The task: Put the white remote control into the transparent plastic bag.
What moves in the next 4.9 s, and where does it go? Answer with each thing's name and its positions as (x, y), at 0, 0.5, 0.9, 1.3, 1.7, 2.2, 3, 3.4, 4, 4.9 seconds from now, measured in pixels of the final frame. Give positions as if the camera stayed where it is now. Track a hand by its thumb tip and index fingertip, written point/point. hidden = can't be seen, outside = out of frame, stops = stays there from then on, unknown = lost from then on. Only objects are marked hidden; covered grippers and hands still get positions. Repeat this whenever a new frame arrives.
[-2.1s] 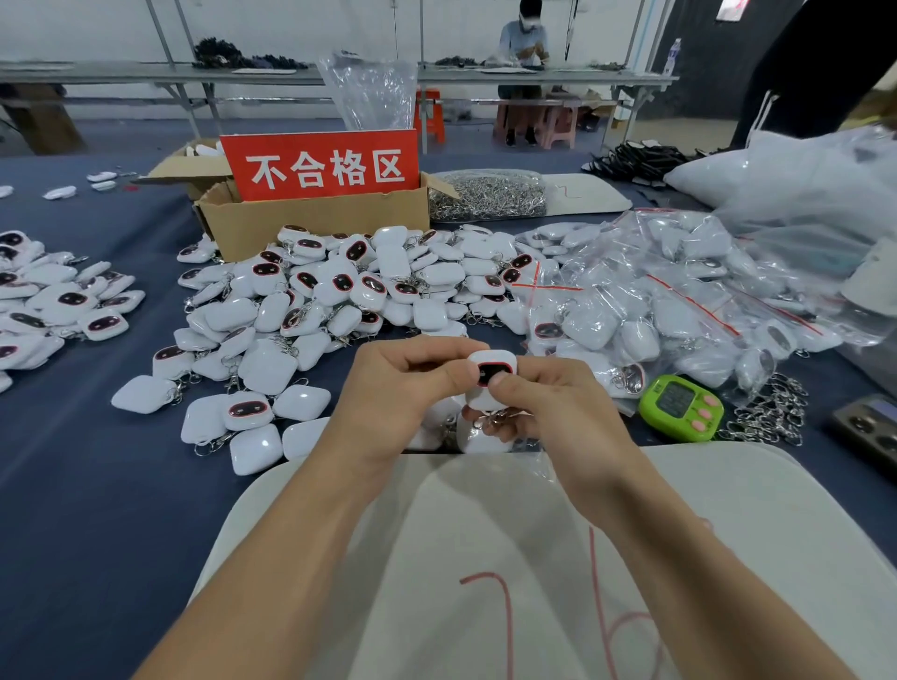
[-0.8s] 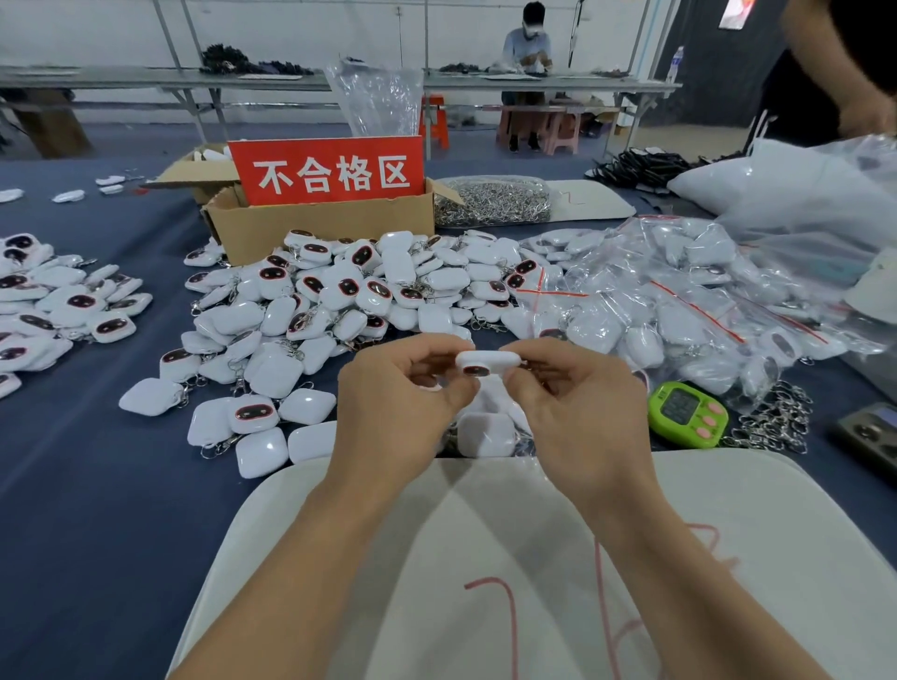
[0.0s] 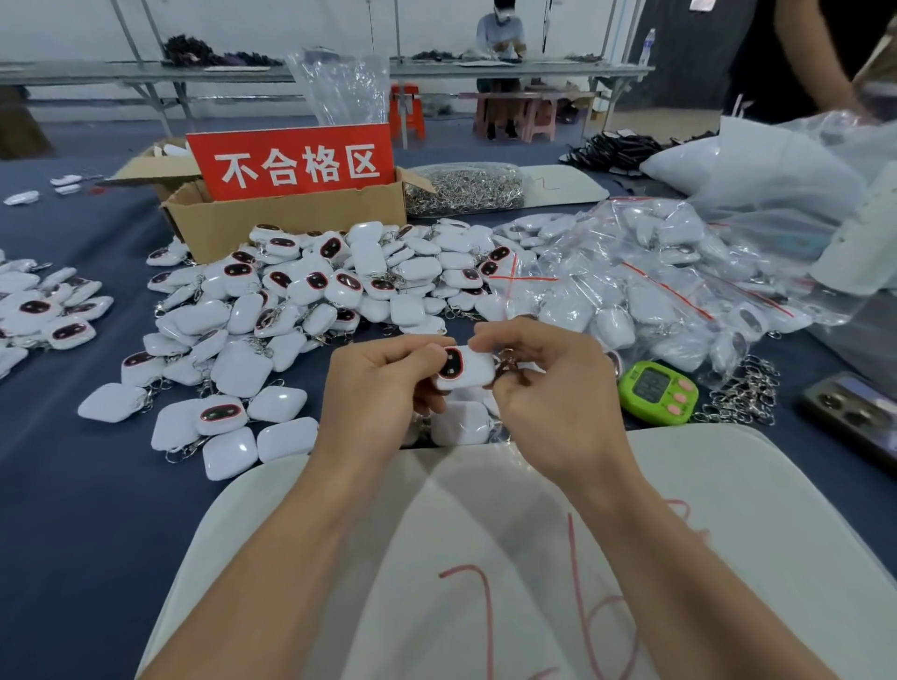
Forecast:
white keychain remote control: (464, 367) (474, 342) (558, 328) (553, 399) (512, 401) (516, 417) (514, 418) (513, 417) hidden hidden
transparent zip bag holding remotes: (460, 418) (460, 418) (446, 385) (435, 385) (458, 400) (452, 403) (457, 405) (467, 404) (434, 392) (434, 396)
left hand: (440, 350)/(459, 342) (455, 339)/(466, 357) (537, 401)/(516, 398) (520, 396)/(496, 432) (426, 341)/(439, 352) (381, 389)/(416, 359) (399, 399)/(430, 352) (449, 415)/(468, 363) (490, 379)/(484, 402) (322, 340)/(340, 344)
right hand: (515, 382)/(466, 347) (468, 348)/(472, 354) (556, 328)/(566, 332) (548, 382)/(571, 388) (521, 400)/(524, 408) (520, 414)/(533, 424) (523, 412)/(538, 425) (523, 412)/(538, 415) (482, 397)/(486, 403) (556, 337)/(534, 328)

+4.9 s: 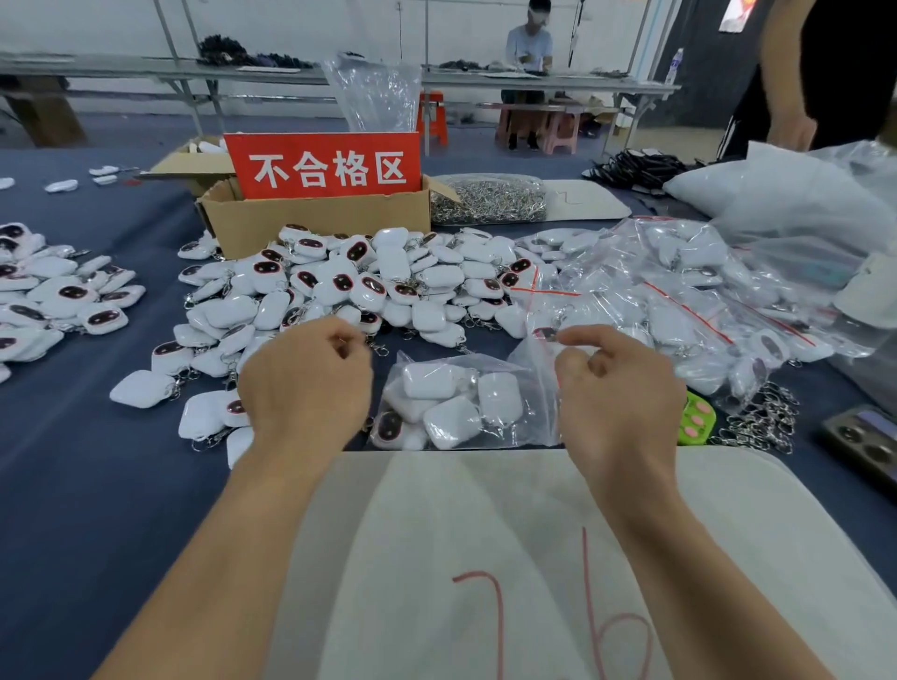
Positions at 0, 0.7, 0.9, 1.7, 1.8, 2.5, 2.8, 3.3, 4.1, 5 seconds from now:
white keychain remote control: hidden hidden (351, 355) (485, 376) (491, 379) (484, 387) (483, 377) (502, 367) (521, 342) (561, 374)
transparent zip bag holding remotes: (460, 404) (478, 428) (478, 428) (478, 428) (478, 428) (478, 428) (478, 428) (478, 428) (478, 428) (451, 382)
left hand: (346, 341)/(363, 346) (324, 388)/(316, 371) (365, 366)/(363, 323) (472, 364)/(480, 334) (483, 375)/(491, 350) (483, 367)/(497, 353) (487, 360)/(490, 344) (499, 369)/(496, 333) (466, 353)/(490, 363) (498, 387)/(477, 424)
right hand: (576, 353)/(555, 342) (521, 373)/(504, 339) (502, 381)/(482, 369) (491, 384)/(482, 362) (500, 390)/(487, 366) (485, 396)/(478, 372) (484, 407)/(482, 340) (508, 375)/(507, 351) (542, 327)/(541, 363) (565, 355)/(567, 374)

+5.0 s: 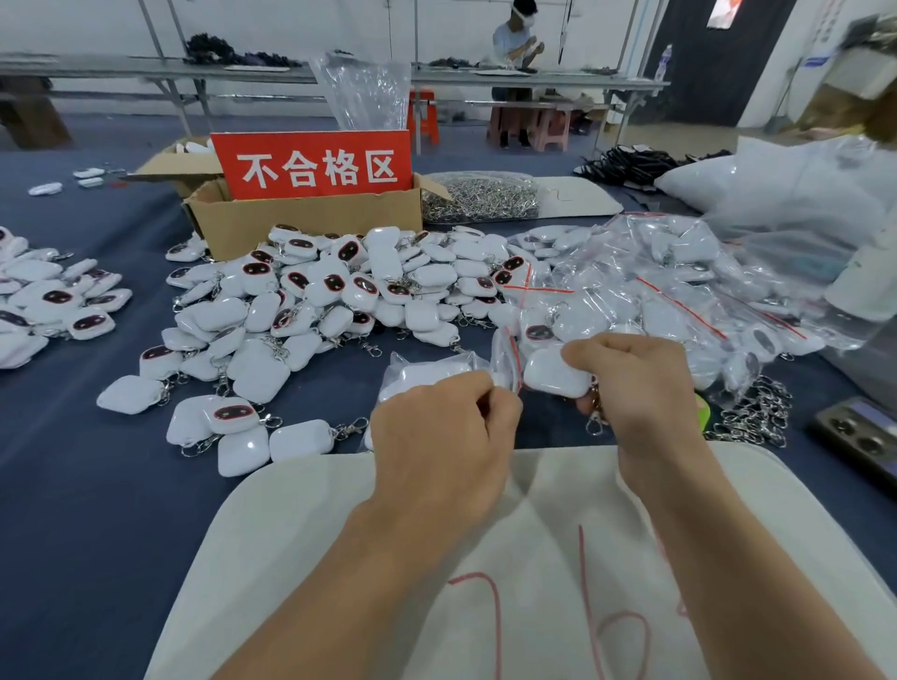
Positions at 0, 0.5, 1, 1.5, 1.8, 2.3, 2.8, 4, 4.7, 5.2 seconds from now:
white keychain remote control: (301, 440) (301, 440) (314, 429) (325, 418) (420, 353) (482, 372) (487, 377) (536, 341) hidden hidden
transparent zip bag holding remotes: (446, 381) (439, 386) (461, 406) (443, 410) (491, 441) (491, 441) (491, 441) (509, 428) (492, 395) (495, 392)
left hand: (493, 386)/(473, 423) (502, 376)/(486, 429) (354, 382)/(367, 377) (328, 404)/(315, 418) (428, 363)/(439, 354) (460, 358)/(475, 332) (477, 366)/(490, 340) (520, 369)/(507, 361) (479, 356)/(495, 361) (487, 353)/(504, 336)
right hand: (560, 352)/(562, 371) (501, 411)/(494, 422) (583, 358)/(563, 378) (487, 407)/(460, 395) (489, 365)/(471, 356) (492, 380)/(487, 368) (494, 376)/(481, 366) (532, 360)/(521, 321) (486, 380)/(467, 391) (512, 367)/(500, 373)

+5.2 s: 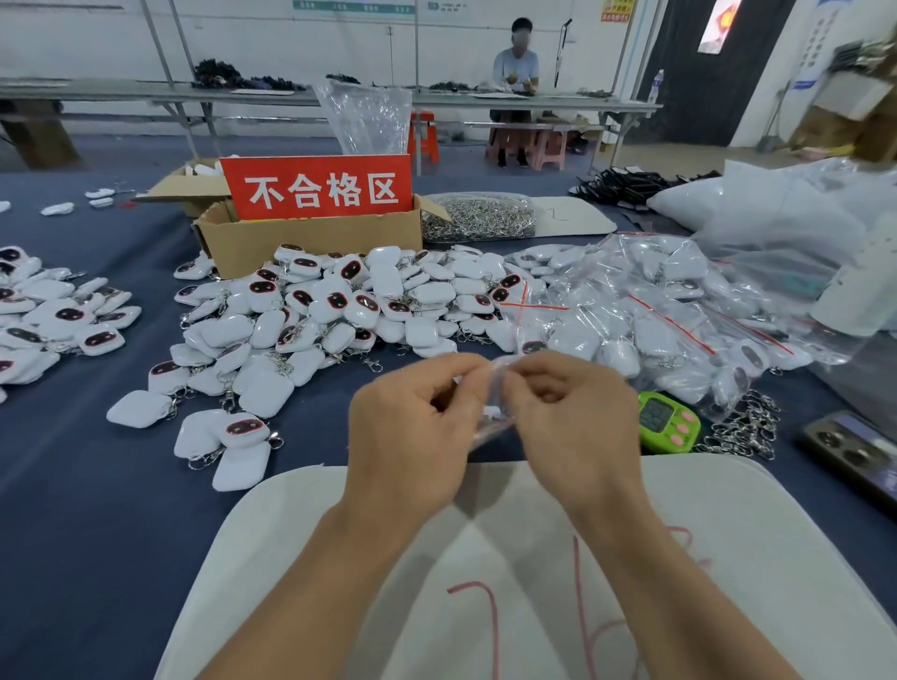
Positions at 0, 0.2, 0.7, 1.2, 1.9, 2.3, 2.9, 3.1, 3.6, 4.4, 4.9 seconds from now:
transparent zip bag holding remotes: (491, 407) (483, 394) (459, 378) (462, 388) (469, 398) (473, 401) (477, 413) (479, 424) (477, 427) (479, 424) (476, 413)
left hand: (483, 369)/(498, 352) (462, 343)/(478, 337) (462, 358)/(449, 302) (405, 322)/(408, 328) (418, 325)/(422, 335) (423, 323)/(426, 339) (468, 350)/(461, 353) (475, 370)/(476, 354) (490, 374)/(478, 354) (478, 381)/(475, 350) (459, 370)/(447, 329)
right hand: (507, 382)/(495, 388) (556, 382)/(536, 318) (502, 337)/(503, 344) (512, 318)/(512, 333) (538, 326)/(538, 361) (512, 340)/(508, 349) (511, 357)/(510, 378) (484, 366)/(477, 369) (482, 365)/(480, 376) (486, 367)/(480, 375) (512, 342)/(494, 366)

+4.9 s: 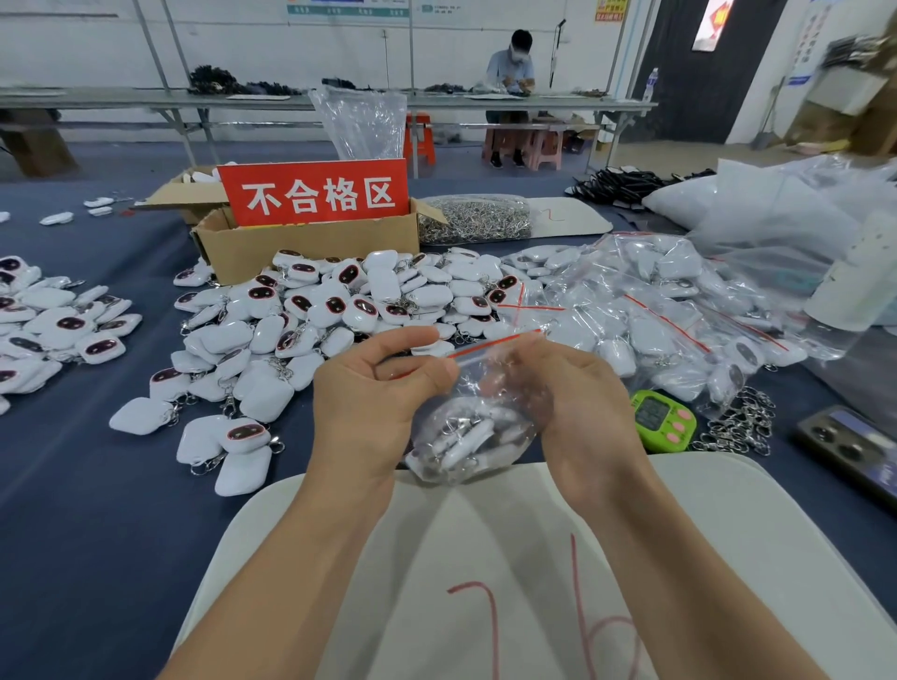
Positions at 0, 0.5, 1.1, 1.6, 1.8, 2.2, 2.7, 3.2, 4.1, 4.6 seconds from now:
transparent zip bag holding remotes: (474, 414) (487, 408) (479, 410) (476, 417) (469, 408) (449, 387) (445, 383) (482, 394) (573, 403) (698, 264)
left hand: (456, 371)/(443, 332) (442, 376)/(426, 333) (436, 364)/(422, 315) (461, 376)/(443, 329) (451, 375)/(442, 340) (393, 338)/(401, 321) (445, 381)/(444, 372) (458, 375)/(481, 375) (527, 382)/(518, 364) (552, 341)/(533, 312)
right hand: (508, 343)/(490, 367) (545, 336)/(522, 355) (498, 356)/(504, 371) (481, 366)/(483, 380) (485, 355)/(483, 373) (442, 426)/(439, 391) (492, 368)/(493, 352) (487, 368)/(466, 379) (538, 389)/(530, 388) (696, 291)/(695, 267)

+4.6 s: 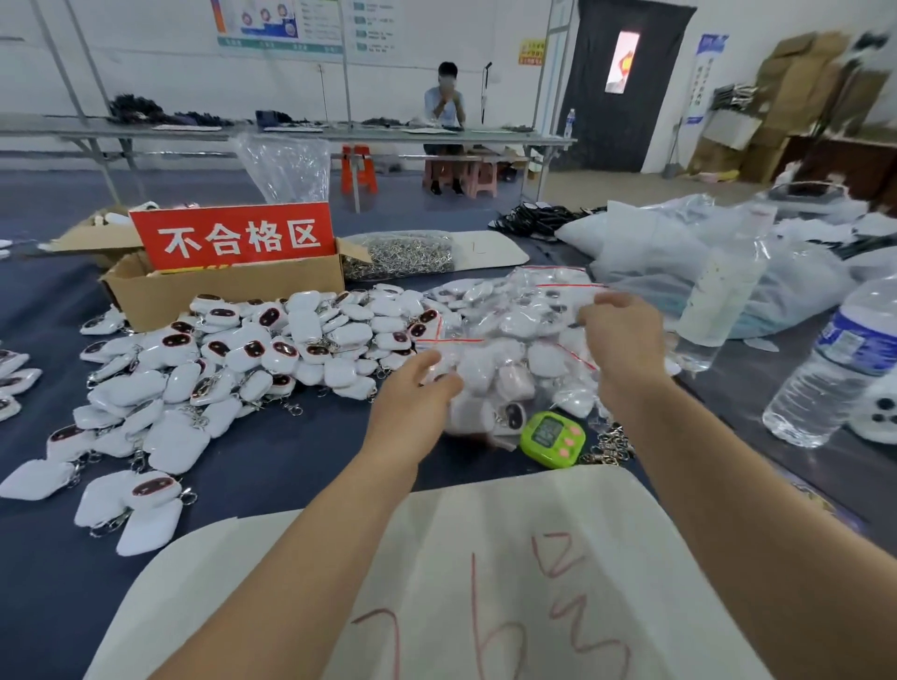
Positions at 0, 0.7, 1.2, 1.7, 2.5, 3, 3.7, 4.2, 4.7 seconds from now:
transparent zip bag holding remotes: (558, 306) (538, 305) stops
empty transparent zip bag: (446, 325) (441, 336) (453, 333) (419, 261) (393, 336) (357, 389) (380, 437) (372, 412) (329, 430)
left hand: (456, 373)/(441, 346) (439, 452)/(478, 412) (435, 440)/(435, 409) (405, 390)/(405, 364) (379, 387)/(375, 354) (337, 420)/(346, 389) (376, 499)/(397, 371) (318, 448)/(351, 352) (376, 491)/(375, 377)
right hand: (575, 322)/(575, 301) (440, 356)/(447, 341) (466, 334)/(466, 337) (427, 299)/(426, 284) (417, 392)/(402, 391) (374, 412)/(348, 419) (394, 409)/(370, 422) (401, 399)/(404, 410) (368, 438)/(338, 430)

